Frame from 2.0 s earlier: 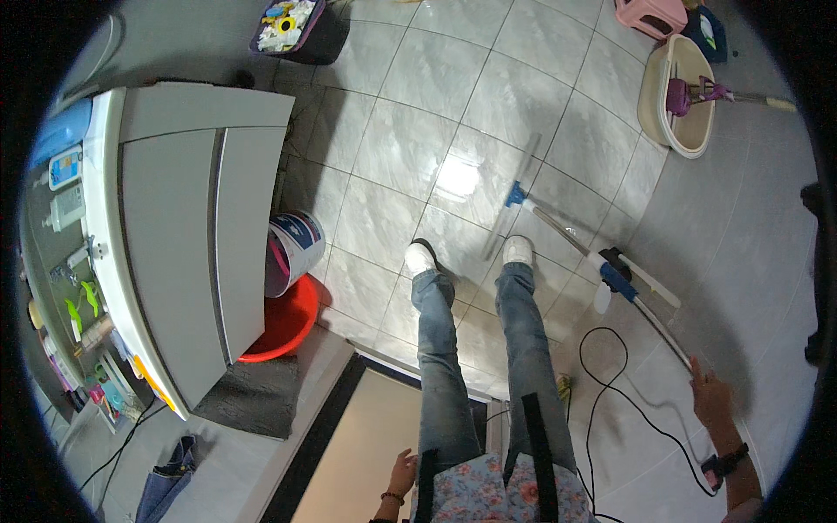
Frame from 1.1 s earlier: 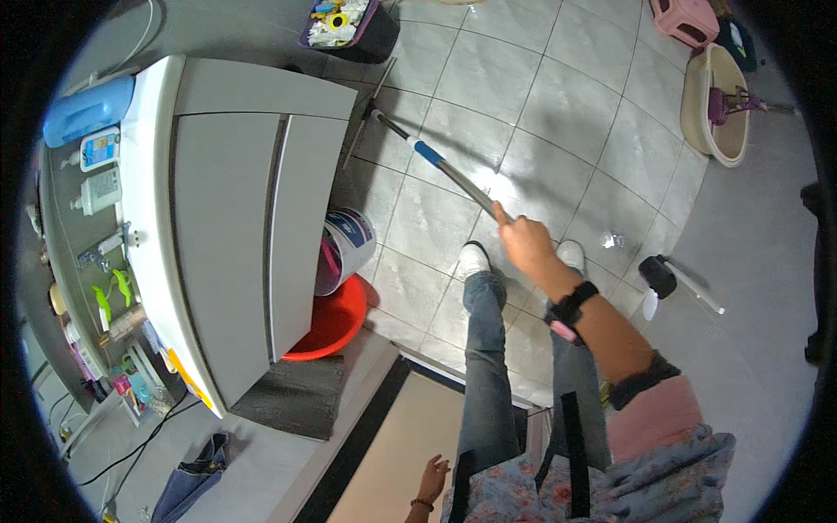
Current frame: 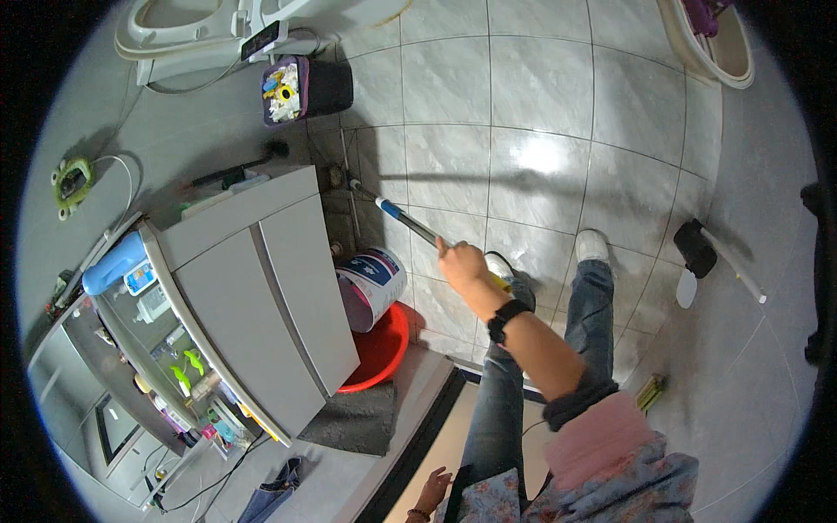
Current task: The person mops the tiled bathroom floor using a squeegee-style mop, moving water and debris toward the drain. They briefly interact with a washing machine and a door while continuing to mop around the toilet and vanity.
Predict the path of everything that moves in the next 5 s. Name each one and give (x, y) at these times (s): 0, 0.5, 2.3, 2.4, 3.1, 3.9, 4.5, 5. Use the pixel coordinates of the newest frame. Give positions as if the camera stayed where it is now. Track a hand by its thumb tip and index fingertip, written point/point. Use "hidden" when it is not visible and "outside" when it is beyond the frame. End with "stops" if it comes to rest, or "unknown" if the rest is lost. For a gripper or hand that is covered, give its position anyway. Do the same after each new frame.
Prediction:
floor squeegee with blue and silver handle: (390, 208) (496, 255) (568, 462) (578, 484) (604, 469) (503, 416) (389, 403) (395, 460)
left hand: (447, 474)/(445, 468) (435, 447)/(433, 438) (362, 380)/(365, 374) (367, 394)/(367, 382) (372, 413)/(372, 403) (367, 414)/(370, 405) (387, 417)/(391, 408) (463, 456)/(466, 447)
right hand: (455, 260)/(440, 234) (556, 403)/(571, 369) (533, 504)/(548, 486) (556, 522)/(566, 504) (607, 482)/(601, 484) (497, 432)/(498, 436) (416, 439)/(418, 450) (460, 516)/(469, 522)

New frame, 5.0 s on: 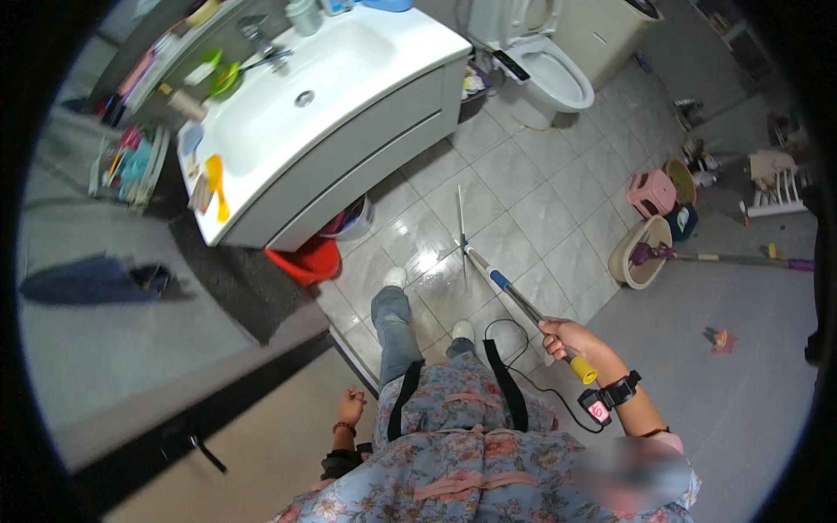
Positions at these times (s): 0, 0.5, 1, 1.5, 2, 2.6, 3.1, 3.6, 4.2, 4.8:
floor squeegee with blue and silver handle: (500, 280) (428, 364) (387, 400) (428, 341) (484, 263) (469, 308) (427, 348) (442, 327) (499, 269) (532, 277)
left hand: (360, 391)/(355, 387) (407, 457)/(403, 453) (425, 477)/(419, 476) (466, 476)/(454, 482) (470, 469)/(453, 477) (454, 451)/(442, 452) (450, 331)/(463, 329) (478, 306)/(467, 323) (541, 250)/(528, 270) (579, 293)/(578, 297)
right hand: (540, 325)/(547, 329) (489, 369)/(495, 371) (424, 387)/(431, 389) (468, 308)/(476, 305) (521, 228)/(528, 228) (501, 291)/(509, 290) (462, 331)/(471, 331) (496, 303)/(496, 305) (564, 248)/(563, 254) (611, 328)/(601, 305)

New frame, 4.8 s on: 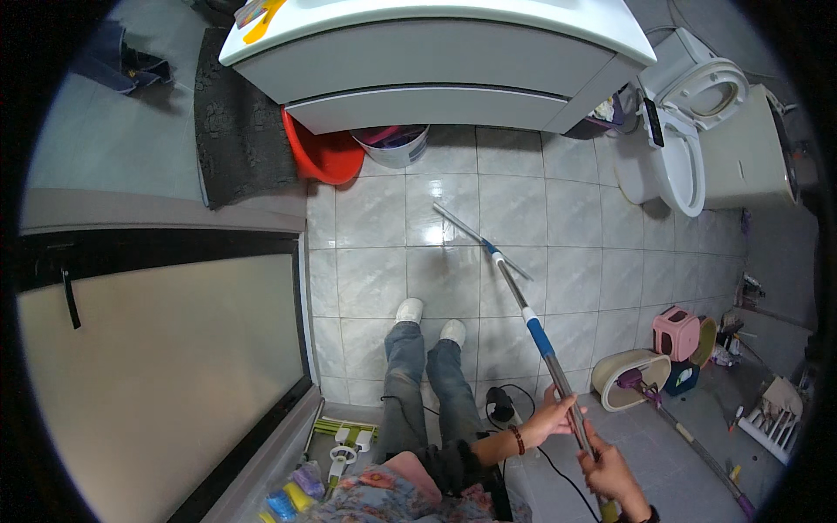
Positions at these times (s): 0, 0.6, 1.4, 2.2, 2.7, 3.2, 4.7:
floor squeegee with blue and silver handle: (539, 336) (503, 412) (495, 394) (523, 300) (546, 210) (521, 347) (526, 182)
left hand: (573, 391)/(566, 390) (518, 453)/(521, 470) (500, 436)/(499, 455) (514, 335)/(512, 355) (530, 234)/(532, 254) (512, 389)/(512, 408) (502, 199)/(506, 216)
right hand: (579, 456)/(587, 422) (512, 515)/(524, 485) (497, 498)/(507, 480) (514, 403)/(527, 385) (531, 298)/(544, 286) (509, 454)/(519, 442) (502, 250)/(518, 234)

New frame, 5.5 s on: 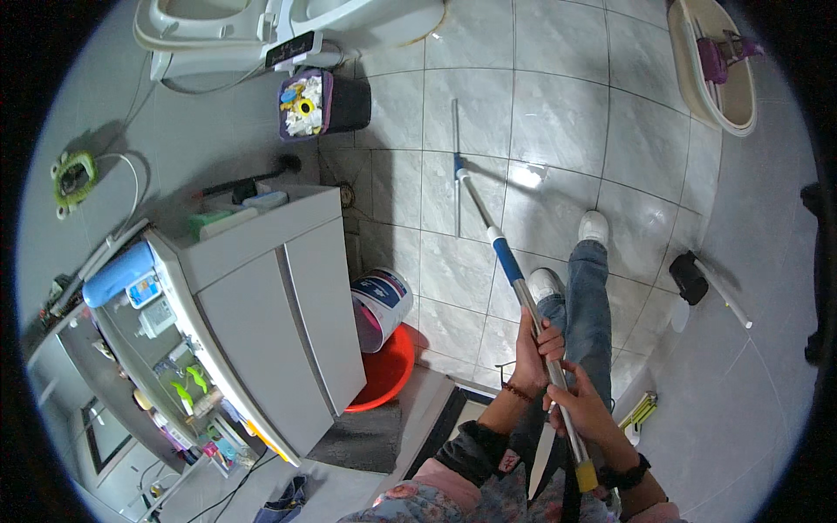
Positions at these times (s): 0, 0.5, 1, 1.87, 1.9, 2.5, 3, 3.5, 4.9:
floor squeegee with blue and silver handle: (507, 260) (610, 126) (575, 95) outside outside outside outside outside (492, 102)
left hand: (523, 310)/(543, 326) (603, 203)/(647, 207) (568, 305)/(585, 335) (466, 44)/(494, 76) (467, 35)/(494, 64) outside outside outside (494, 312)/(503, 367)
right hand: (551, 387)/(556, 366) (623, 331)/(634, 281) (558, 232)/(591, 205) (481, 23)/(494, 12) (476, 17)/(490, 3) outside outside outside (511, 190)/(536, 163)

